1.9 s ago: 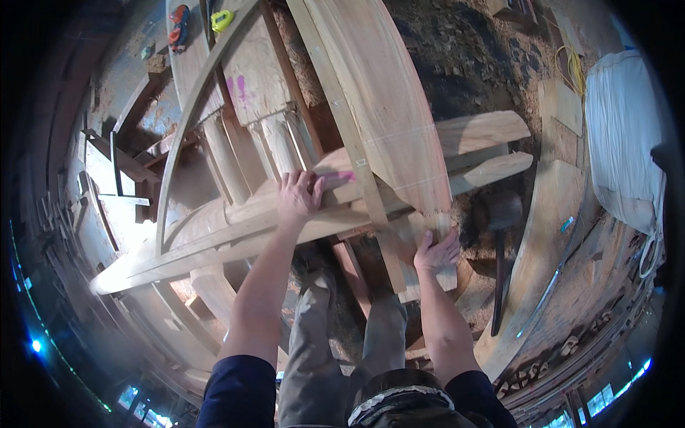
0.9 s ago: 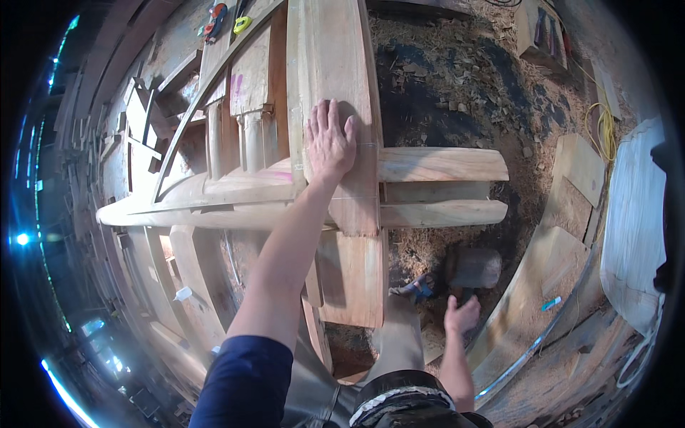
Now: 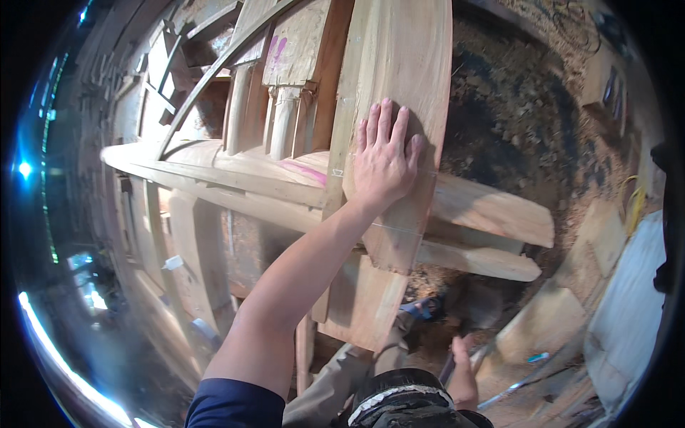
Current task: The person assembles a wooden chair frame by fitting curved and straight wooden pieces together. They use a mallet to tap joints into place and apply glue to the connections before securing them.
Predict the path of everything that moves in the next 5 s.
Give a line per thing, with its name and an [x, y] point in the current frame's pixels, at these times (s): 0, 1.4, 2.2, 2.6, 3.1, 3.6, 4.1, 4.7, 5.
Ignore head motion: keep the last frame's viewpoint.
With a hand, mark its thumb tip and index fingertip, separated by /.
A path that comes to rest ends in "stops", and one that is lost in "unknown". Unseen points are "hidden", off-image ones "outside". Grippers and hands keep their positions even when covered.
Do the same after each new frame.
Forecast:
large wooden mallet with dark handle: [476, 312] [536, 60] [515, 24] [528, 33] [540, 75] [494, 15] [508, 108] [497, 161] [497, 161]
left hand: [416, 139]/[402, 109] [418, 152]/[415, 124] [417, 154]/[413, 126] [422, 151]/[416, 120] [418, 152]/[413, 120] [418, 150]/[410, 116] [419, 148]/[413, 118] [419, 145]/[410, 115] [421, 141]/[409, 113]
right hand: [455, 335]/[463, 335] [565, 118]/[570, 119] [560, 84]/[563, 84] [569, 91]/[571, 84] [581, 130]/[583, 129] [539, 68]/[542, 67] [575, 158]/[572, 150] [564, 202]/[572, 196] [507, 134]/[512, 133]

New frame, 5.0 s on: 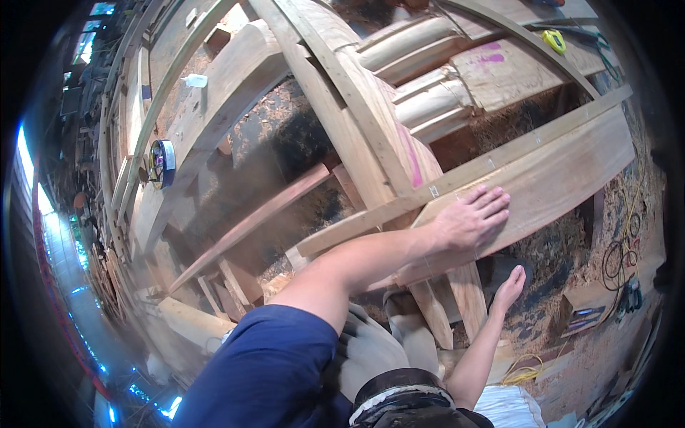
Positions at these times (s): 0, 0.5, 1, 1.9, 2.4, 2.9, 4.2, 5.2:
left hand: [491, 232]/[504, 210] [409, 169]/[416, 127] [381, 151]/[395, 123] [365, 124]/[379, 102] [362, 123]/[379, 103] [363, 124]/[380, 104] [377, 143]/[393, 121] [375, 143]/[392, 121]
right hand: [519, 266]/[520, 265] [469, 287]/[468, 283] [374, 234]/[382, 237] [378, 228]/[376, 240] [376, 230]/[376, 239] [379, 230]/[376, 239] [388, 229]/[383, 241] [386, 228]/[382, 243]

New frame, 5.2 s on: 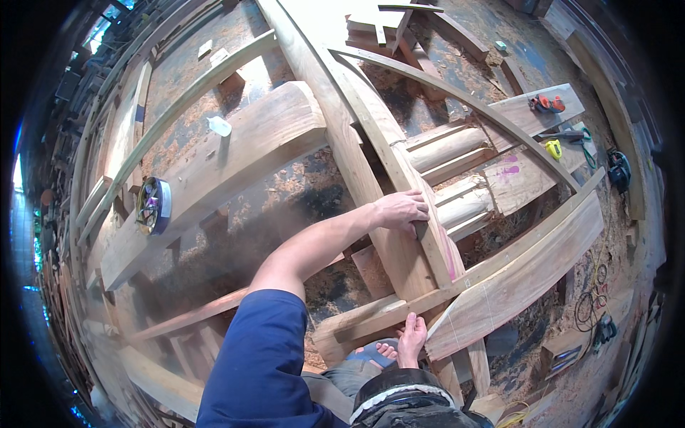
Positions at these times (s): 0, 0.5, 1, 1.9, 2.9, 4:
right hand: [413, 313]/[408, 326] [413, 312]/[408, 325] [412, 313]/[406, 325] [398, 314]/[397, 317] [404, 316]/[403, 323] [404, 314]/[403, 327]

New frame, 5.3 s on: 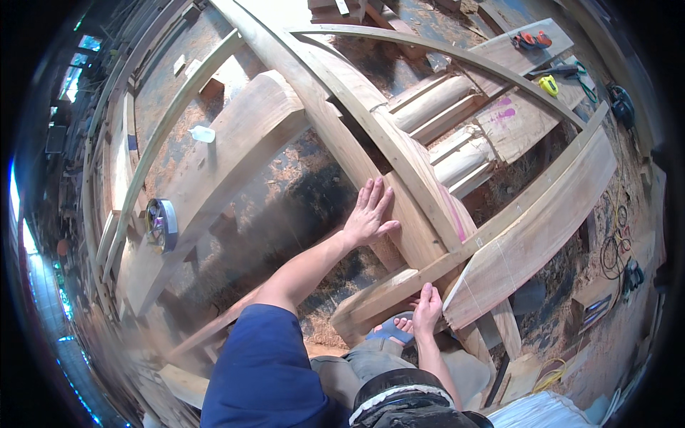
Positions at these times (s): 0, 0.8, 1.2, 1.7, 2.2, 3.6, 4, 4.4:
triangular frame of thin wooden slats: [522, 203] [524, 205] [525, 203] [531, 199] [530, 203] [526, 202] [522, 199] [528, 184]
right hand: [429, 283]/[419, 295] [422, 283]/[415, 295] [417, 283]/[412, 296] [416, 281]/[410, 294] [419, 282]/[413, 292] [496, 229]/[500, 229] [472, 221]/[489, 227] [444, 221]/[467, 228]

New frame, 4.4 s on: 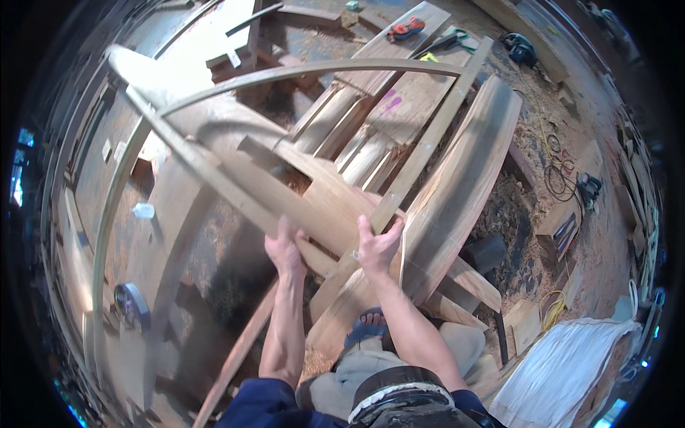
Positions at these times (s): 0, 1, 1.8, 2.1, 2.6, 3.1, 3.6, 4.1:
large wooden mallet with dark handle: [485, 260] [485, 260] [485, 260] [485, 260] [485, 260] [485, 260] [479, 265] [460, 276]
triangular frame of thin wooden slats: [423, 152] [345, 131] [330, 135] [316, 132] [296, 133] [209, 263] stops
left hand: [283, 216]/[285, 221] [238, 196]/[244, 206] [290, 223]/[284, 202] [274, 217]/[273, 197] [251, 216]/[246, 198] [365, 205]/[357, 178] [479, 175]/[469, 150] [470, 176]/[464, 155]
right hand: [362, 215]/[388, 213] [309, 201]/[325, 191] [449, 257]/[469, 247] [453, 268]/[459, 267] [454, 267]/[458, 267] [484, 253]/[485, 254] [494, 286]/[500, 280] [472, 297]/[475, 290]

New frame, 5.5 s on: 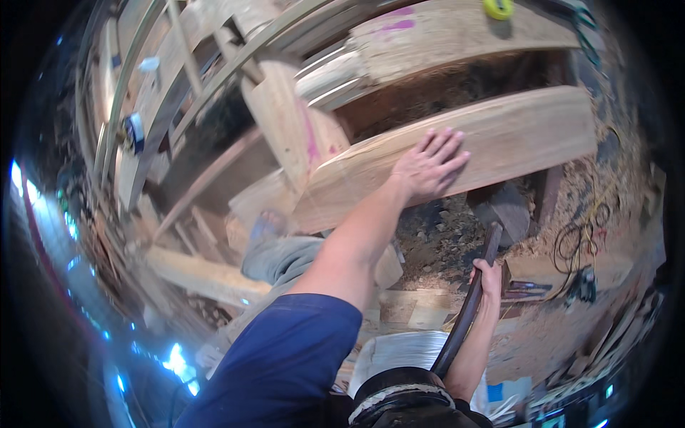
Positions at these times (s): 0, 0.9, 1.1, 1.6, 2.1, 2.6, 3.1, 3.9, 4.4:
large wooden mallet with dark handle: [499, 221] [463, 207] [468, 202] [380, 231] hidden hidden hidden hidden hidden
left hand: [452, 175]/[465, 155] [462, 174]/[469, 151] [466, 179]/[470, 150] [273, 176]/[269, 167] [284, 185]/[278, 178] [285, 186]/[279, 179] [283, 182]/[278, 178] [285, 187]/[279, 181] [287, 183]/[284, 182]
right hand: [475, 260]/[476, 263] [431, 316]/[438, 313] [429, 311]/[442, 312] [389, 166]/[422, 156] [382, 152]/[417, 151] [386, 154]/[420, 152] [389, 150]/[424, 149] [387, 154]/[423, 153] [417, 150]/[447, 149]

